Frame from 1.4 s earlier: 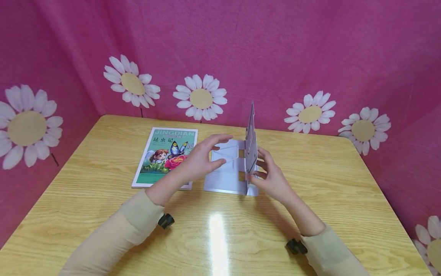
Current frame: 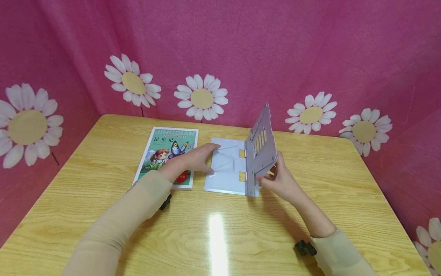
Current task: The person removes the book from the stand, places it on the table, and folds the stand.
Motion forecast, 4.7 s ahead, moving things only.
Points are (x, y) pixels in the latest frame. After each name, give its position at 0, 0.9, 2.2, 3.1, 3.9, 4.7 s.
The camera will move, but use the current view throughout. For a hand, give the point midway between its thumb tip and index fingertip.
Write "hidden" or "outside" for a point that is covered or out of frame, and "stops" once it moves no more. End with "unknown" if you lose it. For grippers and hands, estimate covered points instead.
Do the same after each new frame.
lavender folding book stand: (246, 159) (246, 159) (246, 159) (246, 159) (241, 161) (235, 158)
left hand: (221, 158) (221, 159) (222, 161) (218, 158) (205, 143) (229, 132)
right hand: (263, 162) (263, 162) (262, 162) (261, 161) (250, 160) (239, 163)

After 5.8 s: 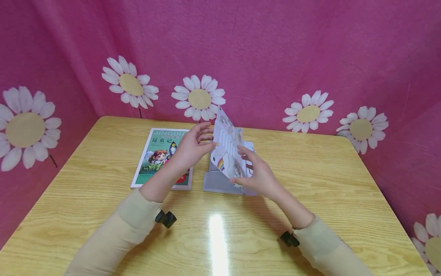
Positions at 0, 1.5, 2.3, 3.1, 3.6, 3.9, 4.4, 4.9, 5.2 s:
lavender folding book stand: (229, 156) (223, 160) (224, 161) (231, 165) (234, 168) stops
left hand: (217, 133) (194, 148) (194, 154) (201, 161) (203, 165) (203, 166) (204, 165) (214, 165) (226, 171)
right hand: (236, 162) (250, 159) (252, 160) (260, 162) unknown

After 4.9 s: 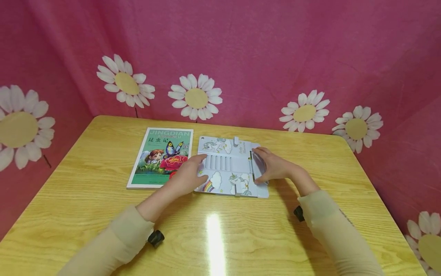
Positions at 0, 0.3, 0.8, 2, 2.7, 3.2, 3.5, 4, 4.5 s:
left hand: (211, 165) (223, 170) (240, 181) (244, 182) (241, 139) (239, 138) (240, 139) (238, 136) (232, 126)
right hand: (254, 164) (254, 165) (254, 165) (254, 166) (254, 166) (253, 166) (254, 166) (254, 165) (256, 151)

